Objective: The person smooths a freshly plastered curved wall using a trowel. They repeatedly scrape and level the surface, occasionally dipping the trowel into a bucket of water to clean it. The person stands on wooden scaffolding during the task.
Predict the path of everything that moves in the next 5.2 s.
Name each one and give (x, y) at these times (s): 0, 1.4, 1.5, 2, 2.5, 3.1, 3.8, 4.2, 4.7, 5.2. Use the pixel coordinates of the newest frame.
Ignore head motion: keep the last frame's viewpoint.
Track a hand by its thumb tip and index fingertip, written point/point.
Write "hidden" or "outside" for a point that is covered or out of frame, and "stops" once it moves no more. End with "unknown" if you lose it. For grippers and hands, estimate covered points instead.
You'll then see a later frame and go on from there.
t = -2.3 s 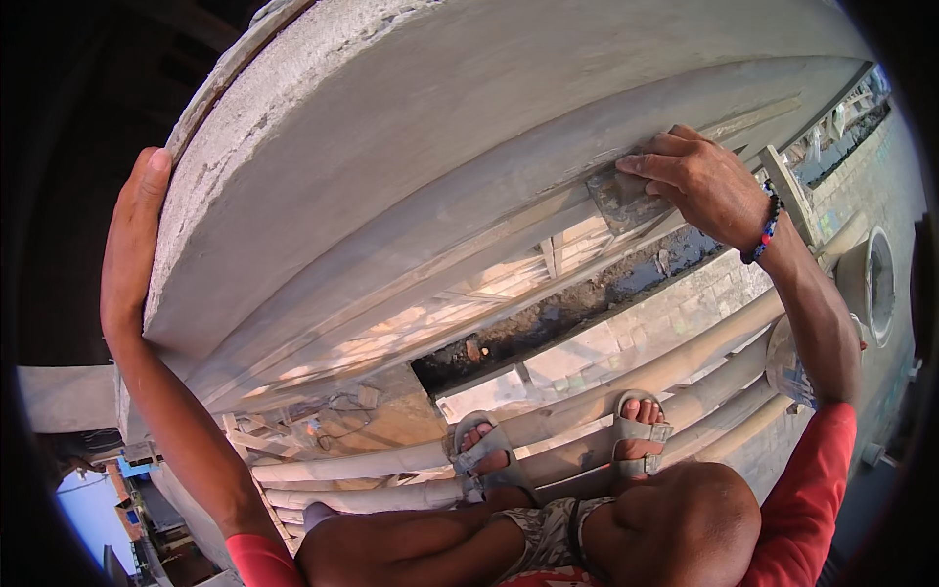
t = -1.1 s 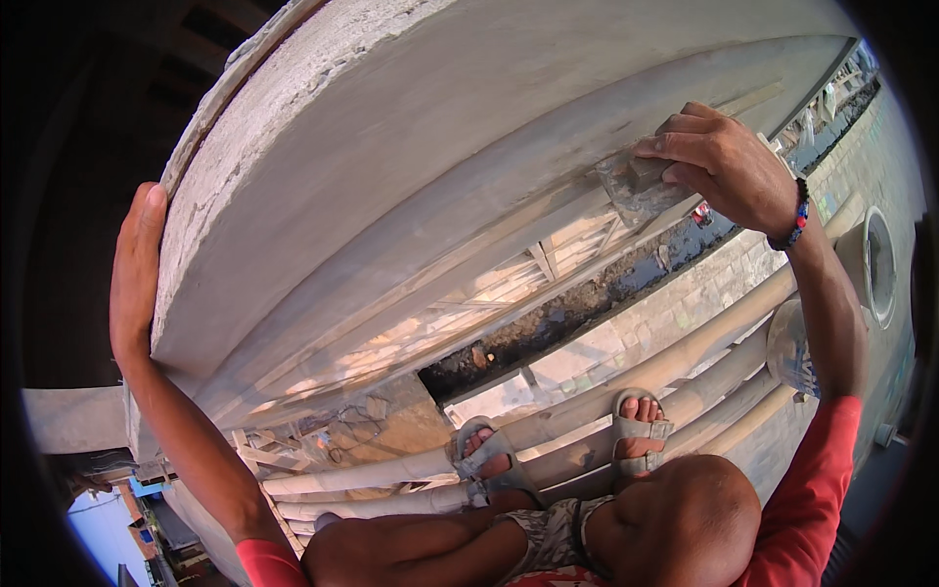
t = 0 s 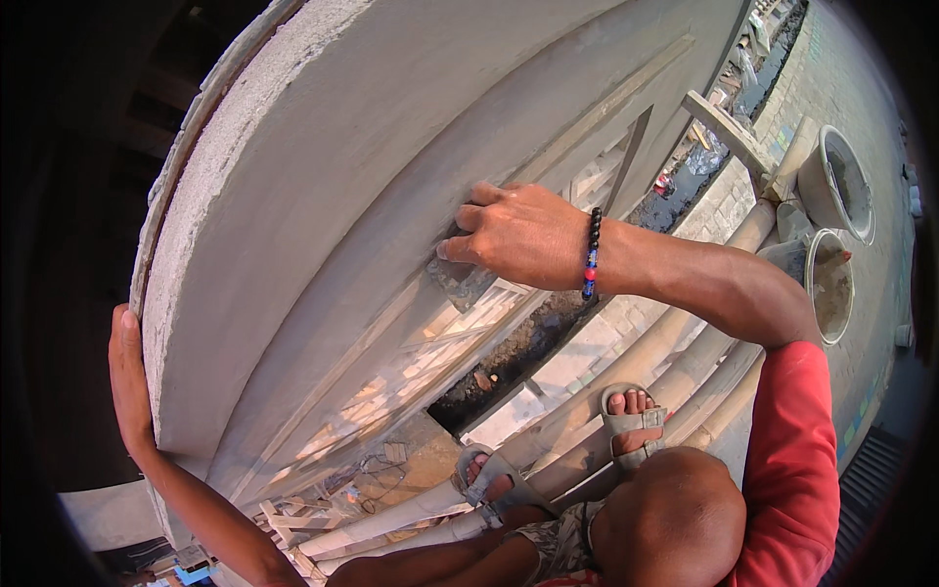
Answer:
small rectangular plastering trowel: (464, 273) (570, 181) (559, 168) (705, 87) (595, 143) (616, 187) (638, 95) (629, 153) (653, 169) (634, 106)
right hand: (484, 242)/(463, 240) (592, 163)/(563, 150) (582, 153)/(553, 140) (711, 89)/(706, 74) (601, 164)/(603, 130) (620, 203)/(615, 167) (631, 100)/(642, 91) (626, 153)/(634, 144) (659, 177)/(668, 152) (651, 119)/(654, 103)

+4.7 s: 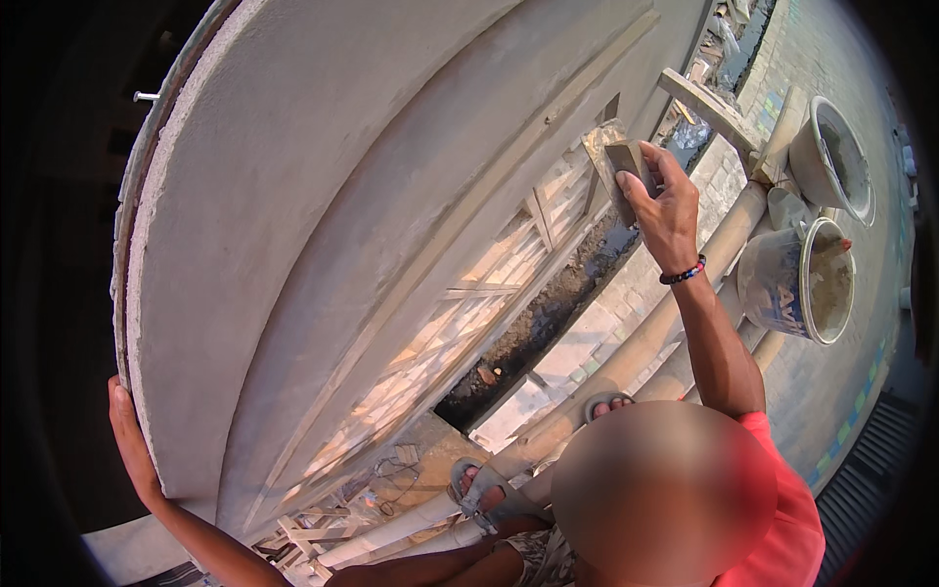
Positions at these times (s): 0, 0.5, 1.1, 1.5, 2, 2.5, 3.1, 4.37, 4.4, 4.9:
small rectangular plastering trowel: (619, 167) (588, 101) (591, 104) (589, 126) (614, 147) (498, 196) (528, 185) (542, 172) (524, 190) (554, 148)
right hand: (626, 176)/(634, 146) (609, 114)/(611, 94) (590, 106)/(600, 85) (587, 133)/(598, 107) (624, 157)/(630, 126) (527, 209)/(530, 192) (534, 196)/(545, 173) (534, 194)/(539, 173) (528, 198)/(534, 176) (554, 157)/(562, 136)

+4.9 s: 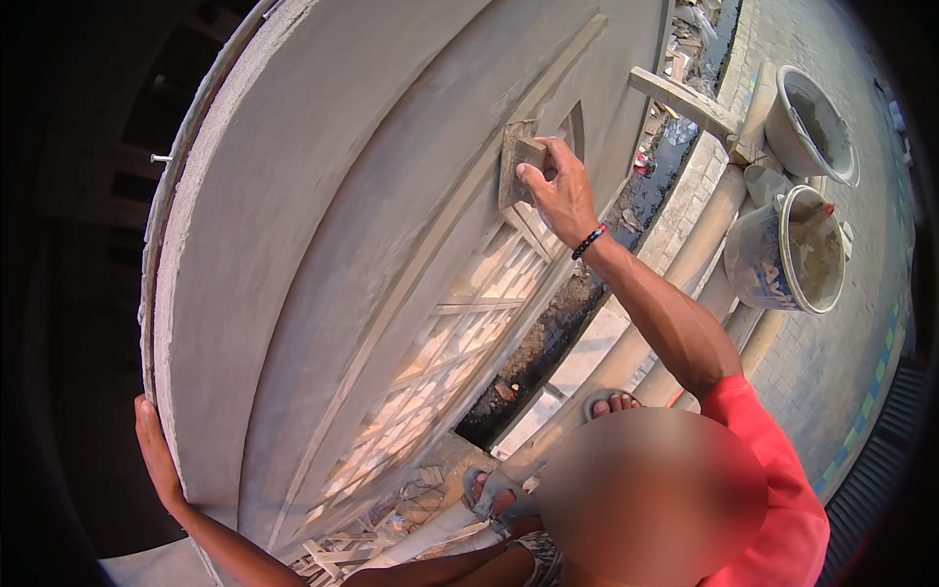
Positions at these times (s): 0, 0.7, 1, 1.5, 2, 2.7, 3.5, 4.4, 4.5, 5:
small rectangular plastering trowel: (521, 161) (523, 213) (540, 137) (612, 93) (595, 114) (625, 82) (620, 64) (514, 236) (545, 176) (547, 221)
right hand: (521, 170)/(528, 149) (525, 212)/(522, 205) (542, 135)/(544, 142) (609, 69)/(608, 79) (596, 109)/(589, 96) (628, 75)/(633, 57) (618, 52)/(622, 53) (519, 224)/(524, 204) (544, 176)/(543, 163) (546, 220)/(549, 195)

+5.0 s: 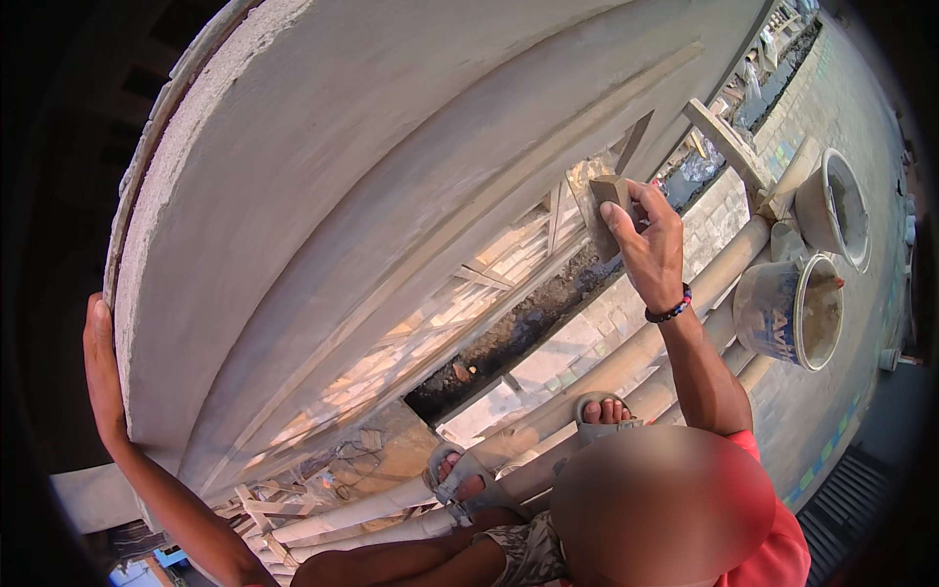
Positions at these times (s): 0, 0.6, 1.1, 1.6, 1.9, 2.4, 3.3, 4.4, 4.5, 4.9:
small rectangular plastering trowel: (607, 210) (591, 150) (615, 141) (534, 219) (466, 258) (428, 336) (507, 214) (662, 90) (668, 78) (729, 72)
right hand: (610, 208)/(614, 186) (604, 145)/(611, 136) (626, 140)/(631, 142) (535, 235)/(545, 214) (467, 271)/(484, 247) (436, 342)/(442, 317) (530, 196)/(491, 184) (676, 81)/(649, 68) (687, 76)/(659, 61) (733, 72)/(731, 58)

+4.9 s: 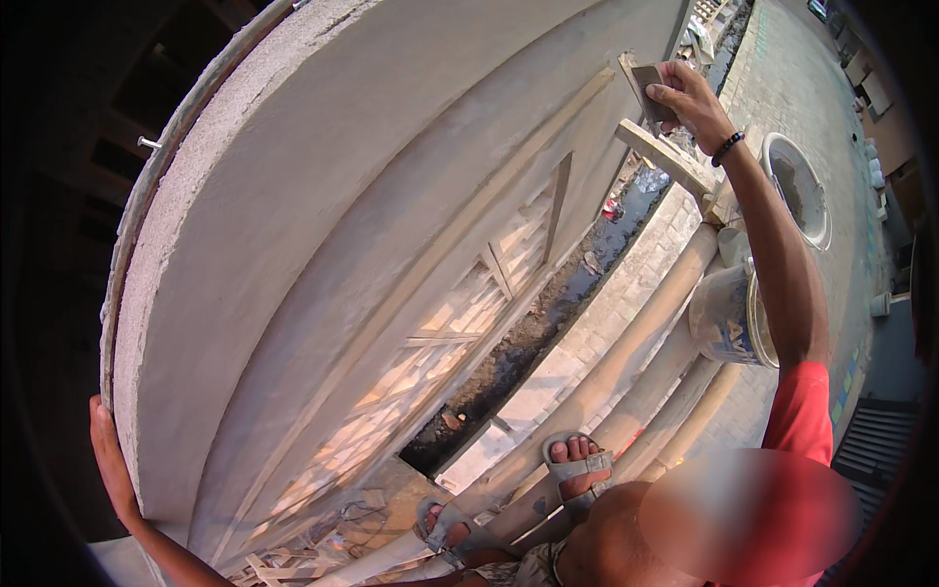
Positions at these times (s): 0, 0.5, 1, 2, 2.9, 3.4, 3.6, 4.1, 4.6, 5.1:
small rectangular plastering trowel: (646, 90) (572, 174) (578, 180) (626, 82) (582, 170) (532, 219) (480, 225) (416, 335) (389, 402) (387, 392)
right hand: (648, 88)/(647, 72) (576, 172)/(575, 155) (585, 164)/(584, 153) (632, 80)/(631, 64) (582, 168)/(585, 158) (535, 219)/(540, 200) (480, 234)/(493, 208) (421, 347)/(426, 314) (400, 411)/(397, 382) (391, 405)/(400, 375)

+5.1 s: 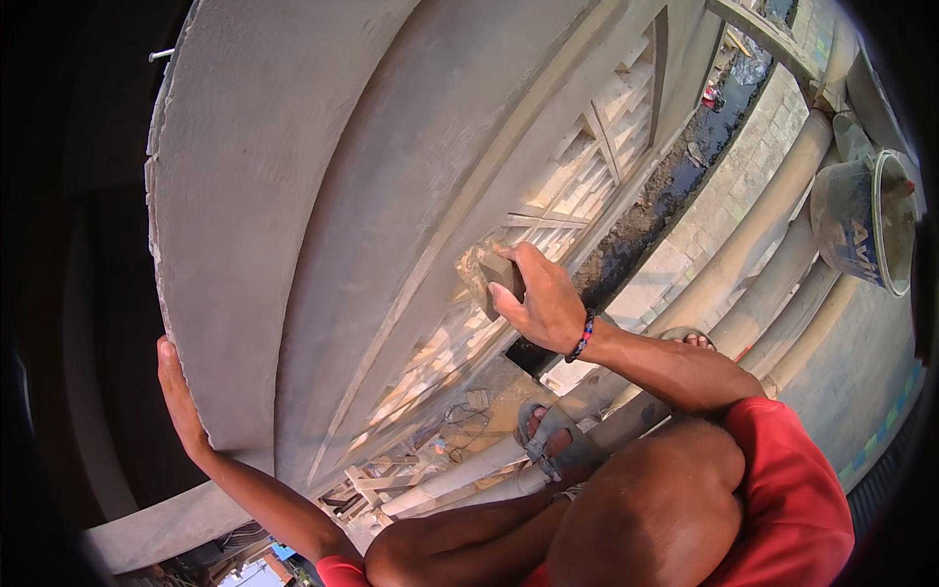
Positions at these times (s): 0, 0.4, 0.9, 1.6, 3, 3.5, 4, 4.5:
small rectangular plastering trowel: (491, 276) (518, 294) outside outside outside outside outside (649, 21)
right hand: (497, 290)/(506, 256) (528, 304)/(521, 268) outside outside outside outside outside (655, 34)/(657, 7)

